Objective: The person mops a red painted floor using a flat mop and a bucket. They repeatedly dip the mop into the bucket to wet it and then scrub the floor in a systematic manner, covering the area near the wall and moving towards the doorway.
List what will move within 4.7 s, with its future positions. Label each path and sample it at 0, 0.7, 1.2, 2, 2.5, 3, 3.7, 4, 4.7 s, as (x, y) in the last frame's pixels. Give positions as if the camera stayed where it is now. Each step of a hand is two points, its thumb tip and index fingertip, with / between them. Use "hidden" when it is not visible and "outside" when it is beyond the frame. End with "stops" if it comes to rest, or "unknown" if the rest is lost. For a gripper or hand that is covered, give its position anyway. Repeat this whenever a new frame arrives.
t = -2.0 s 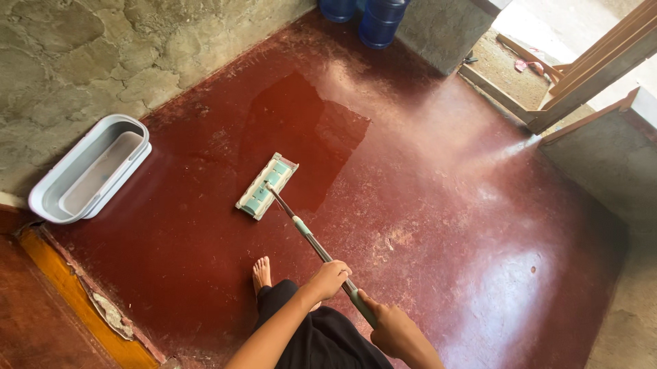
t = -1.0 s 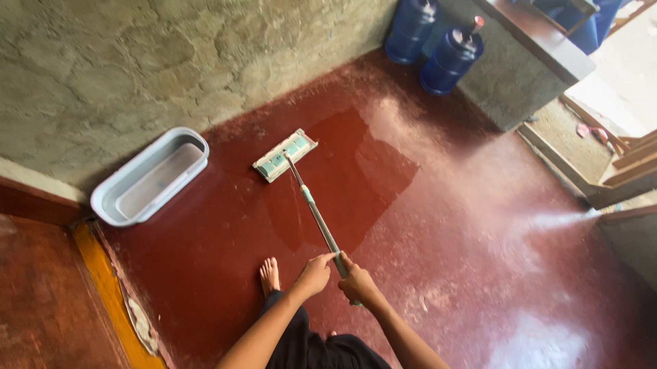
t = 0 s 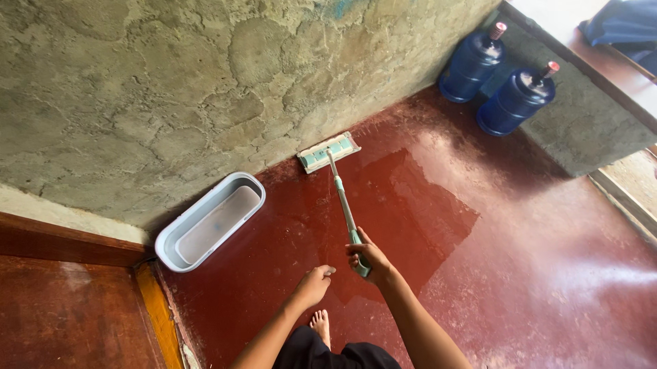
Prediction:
flat mop with mint green and metal handle: (339, 184) (374, 253) (457, 325) (553, 346) (571, 284) (621, 248) (648, 215) (654, 196) (635, 175)
left hand: (326, 278)/(332, 269) (373, 327)/(374, 311) outside outside (529, 347)/(531, 337) (596, 309)/(594, 302) (641, 289)/(635, 274) (640, 280)/(628, 271) (602, 263)/(589, 256)
right hand: (348, 247)/(358, 226) (391, 353)/(399, 321) outside outside (571, 365)/(568, 352) (631, 321)/(623, 312) outside outside (648, 220)/(641, 212)

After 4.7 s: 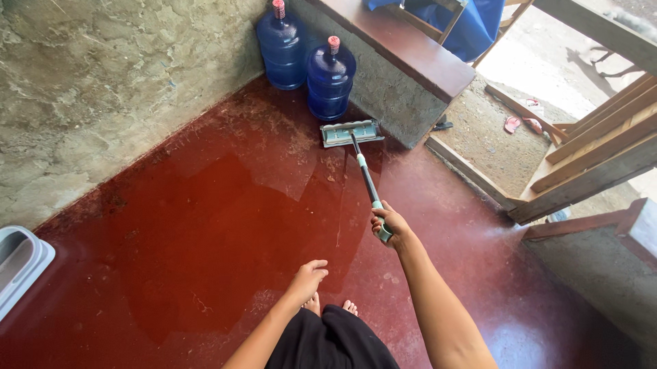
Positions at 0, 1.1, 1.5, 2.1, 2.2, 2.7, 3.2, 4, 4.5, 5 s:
flat mop with mint green and metal handle: (361, 162) (391, 278) (397, 301) (403, 225) (406, 214) (417, 193) (431, 217) (416, 254) (366, 205) (318, 168)
left hand: (325, 272)/(325, 263) (389, 347)/(391, 335) outside (386, 315)/(388, 306) (388, 310)/(389, 301) (389, 295)/(389, 286) (429, 305)/(428, 294) (454, 303)/(449, 293) (413, 269)/(411, 256) (347, 252)/(345, 243)
right hand: (373, 210)/(383, 198) outside/(404, 367) outside (405, 297)/(406, 288) (411, 281)/(411, 275) (432, 242)/(434, 249) (451, 310)/(454, 274) outside/(491, 326) (432, 287)/(420, 251) (362, 232)/(356, 204)

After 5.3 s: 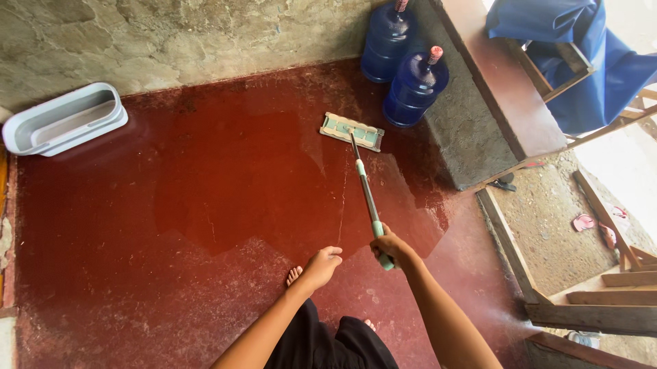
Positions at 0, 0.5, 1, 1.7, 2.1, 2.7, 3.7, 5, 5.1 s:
flat mop with mint green and metal handle: (360, 168) (378, 235) (385, 268) (332, 185) (306, 135) (297, 123) (315, 193) (243, 84) (244, 86)
left hand: (339, 258)/(340, 250) (404, 305)/(403, 293) (422, 326)/(420, 315) (360, 259)/(361, 252) (290, 229)/(292, 222) (267, 230)/(268, 223) (353, 243)/(352, 236) (219, 183)/(222, 181) (221, 184)/(224, 181)
right hand: (371, 247)/(373, 222) (430, 355)/(424, 305) outside/(451, 359) (364, 285)/(359, 252) (326, 208)/(326, 179) (317, 187)/(318, 161) (367, 298)/(356, 252) (258, 144)/(262, 121) (262, 149)/(265, 125)

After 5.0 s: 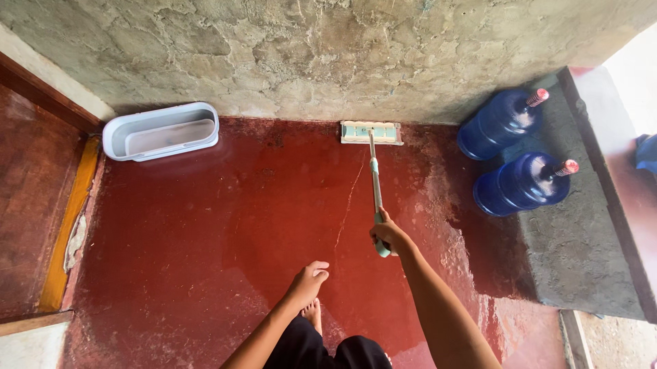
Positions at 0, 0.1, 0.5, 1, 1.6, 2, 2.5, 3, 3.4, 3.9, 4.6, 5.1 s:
flat mop with mint green and metal handle: (374, 166) (375, 169) (371, 207) (368, 258) (348, 200) (350, 173) (357, 198) (396, 269) (423, 331) outside (448, 295) (462, 222)
left hand: (326, 272)/(327, 264) (328, 274)/(329, 266) (352, 290)/(355, 282) (394, 328)/(396, 319) (355, 274)/(357, 267) (316, 272)/(318, 266) (338, 290)/(340, 281) (396, 362)/(395, 349) outside outside outside (405, 310)/(405, 303)
right hand: (372, 235)/(379, 206) (376, 242)/(383, 212) (378, 312)/(383, 270) outside/(395, 345) (353, 289)/(359, 255) (349, 244)/(357, 214) (365, 290)/(373, 255) outside/(408, 356) outside outside outside (442, 304)/(456, 285)

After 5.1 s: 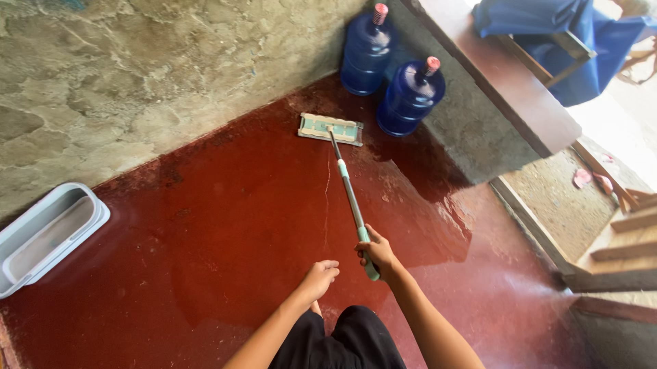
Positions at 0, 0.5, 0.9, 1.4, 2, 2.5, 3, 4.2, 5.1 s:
flat mop with mint green and metal handle: (343, 169) (339, 130) (341, 125) (360, 158) (392, 204) (385, 173) (376, 144) (321, 228) outside
left hand: (336, 270)/(336, 263) (324, 262)/(322, 256) (332, 267)/(331, 262) (349, 268)/(347, 261) (372, 278)/(373, 272) (374, 274)/(373, 267) (358, 276)/(356, 269) (304, 322)/(308, 310) outside
right hand: (358, 249)/(366, 224) (354, 186)/(360, 167) (357, 180)/(362, 159) (384, 236)/(389, 211) (429, 312)/(434, 278) (409, 259)/(413, 231) (407, 205)/(408, 182) (337, 330)/(345, 288) outside

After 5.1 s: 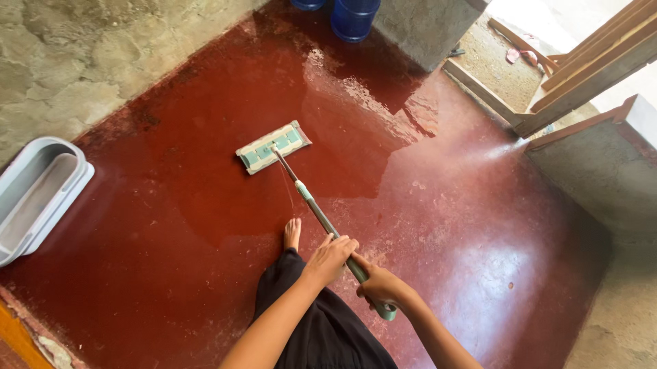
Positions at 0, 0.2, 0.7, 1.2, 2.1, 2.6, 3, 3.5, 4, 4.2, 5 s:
flat mop with mint green and metal handle: (303, 191) (291, 206) (200, 227) (121, 227) (99, 138) (61, 140) (57, 151) (92, 206) (171, 261) (203, 285) (256, 263)
left hand: (344, 258)/(355, 248) (342, 274)/(344, 269) (265, 298)/(256, 294) (190, 288)/(183, 283) (161, 228)/(160, 215) (141, 229)/(132, 208) (111, 229)/(88, 201) (129, 282)/(141, 271) (177, 367)/(187, 355) outside (234, 335)/(245, 329)
right hand: (360, 294)/(350, 250) (353, 313)/(343, 268) (256, 341)/(256, 289) (183, 323)/(186, 282) (170, 193)/(162, 166) (116, 191)/(124, 182) (90, 219)/(114, 197) (83, 300)/(123, 267) outside/(178, 350) outside (199, 361)/(215, 339)

